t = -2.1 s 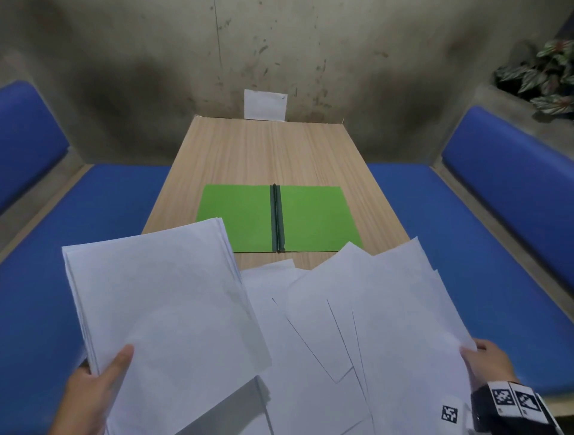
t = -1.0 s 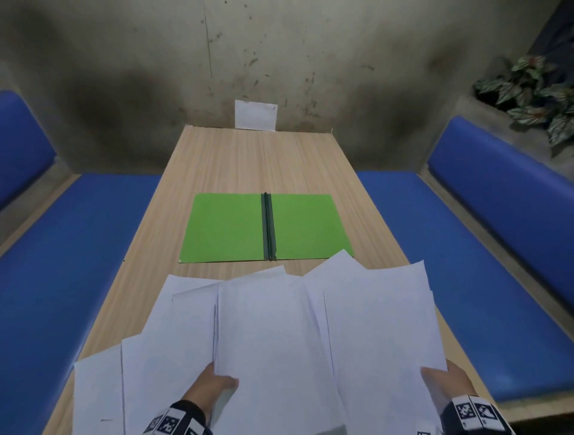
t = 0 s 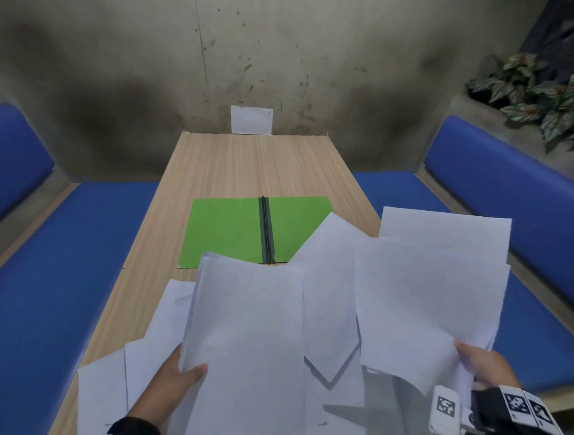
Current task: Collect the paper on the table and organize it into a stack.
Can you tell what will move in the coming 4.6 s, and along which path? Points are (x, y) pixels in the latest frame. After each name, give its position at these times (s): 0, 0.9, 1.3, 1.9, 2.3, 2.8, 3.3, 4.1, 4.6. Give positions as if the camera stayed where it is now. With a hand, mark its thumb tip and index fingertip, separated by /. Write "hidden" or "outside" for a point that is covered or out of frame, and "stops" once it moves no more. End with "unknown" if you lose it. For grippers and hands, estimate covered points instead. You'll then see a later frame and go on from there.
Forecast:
stack of white paper: (244, 350) (199, 302) (261, 355) (297, 353) (310, 355) (231, 316) (226, 322) (244, 338) (292, 325)
bunch of white sheets: (430, 300) (403, 288) (363, 339) (371, 321) (383, 314) (404, 287) (369, 323) (318, 318) hidden
left hand: (210, 365)/(203, 339) (159, 317)/(169, 311) (226, 364)/(223, 353) (265, 363)/(264, 346) (263, 353)/(267, 335) (197, 335)/(214, 335) (206, 337)/(212, 336) (238, 335)/(235, 334) (257, 337)/(252, 328)
right hand: (453, 344)/(458, 351) (427, 326)/(415, 322) (392, 359)/(390, 359) (391, 364)/(387, 357) (394, 368)/(393, 365) (405, 325)/(404, 322) (409, 339)/(404, 335) (347, 338)/(347, 331) (333, 336)/(341, 317)

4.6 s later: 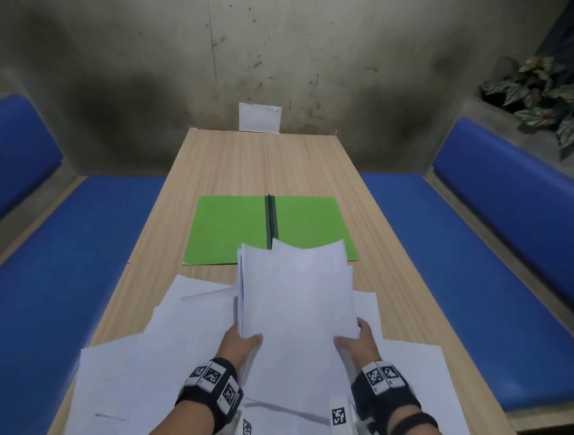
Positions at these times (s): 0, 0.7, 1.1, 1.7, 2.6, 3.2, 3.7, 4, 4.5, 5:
stack of white paper: (296, 327) (323, 275) (285, 326) (292, 320) (222, 284) (198, 376) (225, 373) (217, 371) (212, 372) (212, 376)
few loose white sheets: (366, 314) hidden hidden hidden (341, 327) (343, 330) (334, 326) (351, 295) (417, 242) (372, 249)
left hand: (260, 338)/(255, 329) (280, 307)/(273, 290) (251, 324)/(252, 293) (234, 266)/(238, 272) (190, 294)/(184, 296) (151, 384)/(143, 382) (186, 373)/(179, 376) (173, 364)/(173, 364) (166, 370)/(164, 361) (168, 382)/(169, 369)
right hand: (338, 340)/(346, 321) (369, 302)/(368, 297) (326, 327)/(326, 301) (351, 266)/(348, 284) (301, 414)/(325, 353) (354, 348)/(395, 339) (369, 350)/(371, 349) (390, 322)/(389, 317) (449, 276)/(444, 278) (392, 285)/(379, 285)

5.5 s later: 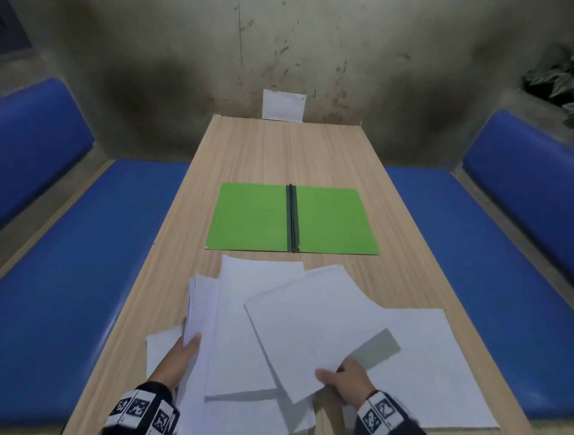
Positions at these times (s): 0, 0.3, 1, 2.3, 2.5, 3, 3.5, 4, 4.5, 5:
stack of white paper: (233, 359) (231, 345) (224, 367) (250, 335) (240, 339) (218, 338) (263, 349) (274, 289) (273, 321) (272, 306)
few loose white sheets: (318, 327) (280, 345) (287, 333) hidden hidden hidden hidden hidden hidden hidden
white paper sheet: hidden (342, 289) (342, 289) (354, 311) (396, 294) (318, 316) hidden hidden hidden hidden
left hand: (203, 332)/(199, 328) (219, 337)/(209, 334) (213, 361)/(207, 352) (215, 347)/(206, 334) (201, 347)/(190, 337) (210, 329)/(207, 331) (237, 344)/(227, 335) (227, 314)/(221, 309) (237, 301)/(232, 271) (241, 305)/(234, 302)
right hand: (315, 369)/(319, 373) (308, 398)/(312, 386) (336, 340)/(333, 340) (363, 342)/(363, 346) (430, 304)/(427, 299) (361, 281)/(365, 282) (316, 333)/(317, 338) (321, 302)/(317, 283) (324, 287)/(328, 262) (329, 336)/(335, 329)

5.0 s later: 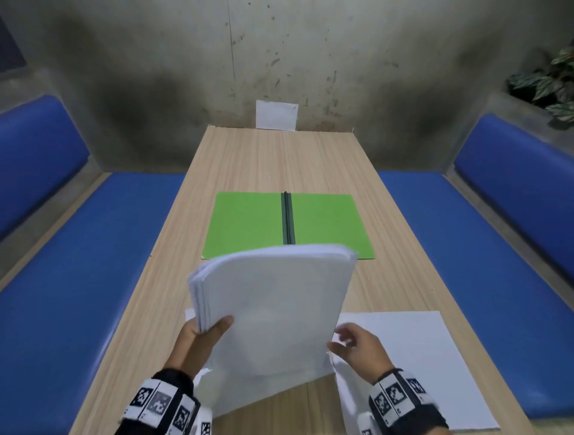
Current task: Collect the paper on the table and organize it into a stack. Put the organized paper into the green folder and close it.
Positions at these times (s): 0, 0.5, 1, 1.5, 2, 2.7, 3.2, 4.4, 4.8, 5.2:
stack of white paper: (269, 314) (213, 317) (240, 356) (248, 359) (261, 285) (293, 350) (293, 285) (290, 302) (287, 300) (289, 304)
white paper sheet: (414, 366) (408, 367) (395, 351) (397, 344) (382, 337) hidden hidden hidden hidden hidden
white paper sheet: (256, 384) (256, 384) (293, 308) (289, 311) (336, 221) hidden hidden hidden hidden hidden
left hand: (238, 314)/(231, 311) (174, 303)/(175, 297) (225, 308)/(215, 290) (222, 324)/(215, 318) (215, 265)/(216, 267) (254, 346)/(244, 339) (254, 320)/(242, 281) (258, 293)/(259, 276) (250, 278)/(211, 218) (268, 285)/(272, 286)
right hand: (327, 342)/(333, 335) (428, 401)/(443, 428) (418, 390)/(420, 393) (423, 387)/(418, 386) (403, 365)/(398, 357) (312, 342)/(324, 349) (328, 308)/(330, 285) (323, 299)/(331, 277) (318, 307)/(324, 305) (323, 286)/(330, 269)

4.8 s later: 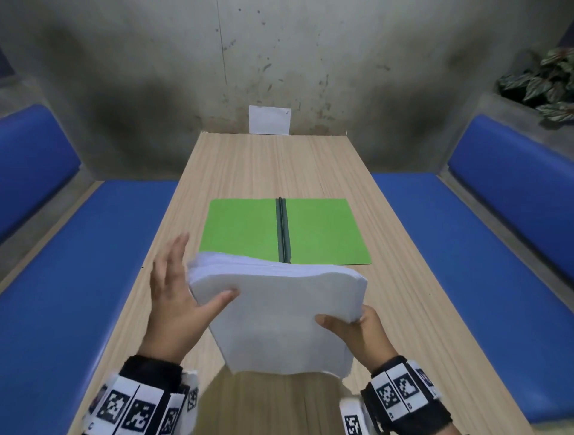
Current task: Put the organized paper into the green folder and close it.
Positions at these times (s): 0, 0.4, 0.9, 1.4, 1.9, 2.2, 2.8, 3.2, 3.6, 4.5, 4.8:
stack of white paper: (281, 314) (282, 319) (301, 297) (296, 313) (294, 314) (292, 318) (287, 318) (288, 318) (287, 325) (292, 307) (290, 318)
left hand: (241, 293)/(199, 232) (260, 300)/(264, 301) (239, 300)/(241, 298) (238, 309)/(222, 279) (234, 280)/(210, 264) (223, 273)/(215, 268) (236, 290)/(218, 287) (228, 296)/(206, 290) (219, 304)/(216, 310) (253, 315)/(228, 299) (239, 305)/(215, 291)
right hand: (313, 319)/(320, 317) (317, 300)/(324, 280) (343, 304)/(345, 297) (375, 299)/(356, 290) (356, 287)/(360, 297) (354, 288)/(359, 300) (340, 336)/(342, 315) (338, 317)/(344, 308) (351, 299)/(348, 314) (334, 318)/(345, 300) (353, 312)/(357, 298)

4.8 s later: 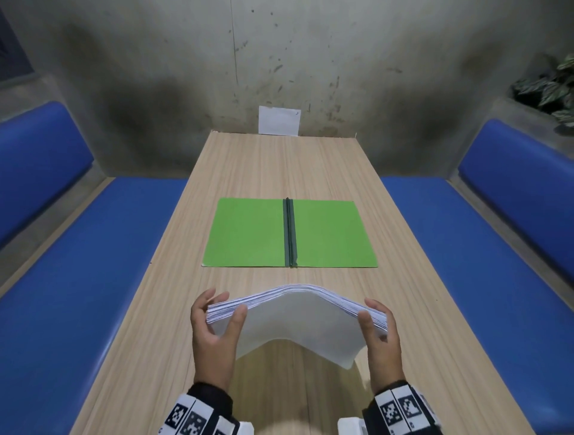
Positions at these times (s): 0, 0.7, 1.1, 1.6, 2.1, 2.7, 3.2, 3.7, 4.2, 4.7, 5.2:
stack of white paper: (296, 318) (296, 317) (289, 314) (288, 322) (291, 317) (302, 314) (307, 317) (311, 320) (307, 317) (302, 323) (293, 322)
left hand: (245, 303)/(222, 288) (238, 288)/(220, 283) (231, 287)/(216, 279) (226, 295)/(218, 293) (265, 306)/(226, 257) (244, 281)/(251, 273) (251, 297)/(249, 278) (254, 274)/(255, 276) (283, 304)/(255, 278) (263, 310)/(248, 291) (265, 300)/(266, 290)
right hand: (359, 314)/(363, 300) (368, 288)/(362, 306) (337, 324)/(343, 320) (338, 327)/(347, 305) (336, 307)/(337, 299) (341, 282)/(368, 245) (352, 287)/(361, 277) (383, 276)/(363, 293) (339, 311)/(350, 292) (330, 328)/(334, 324) (341, 307)/(346, 293)

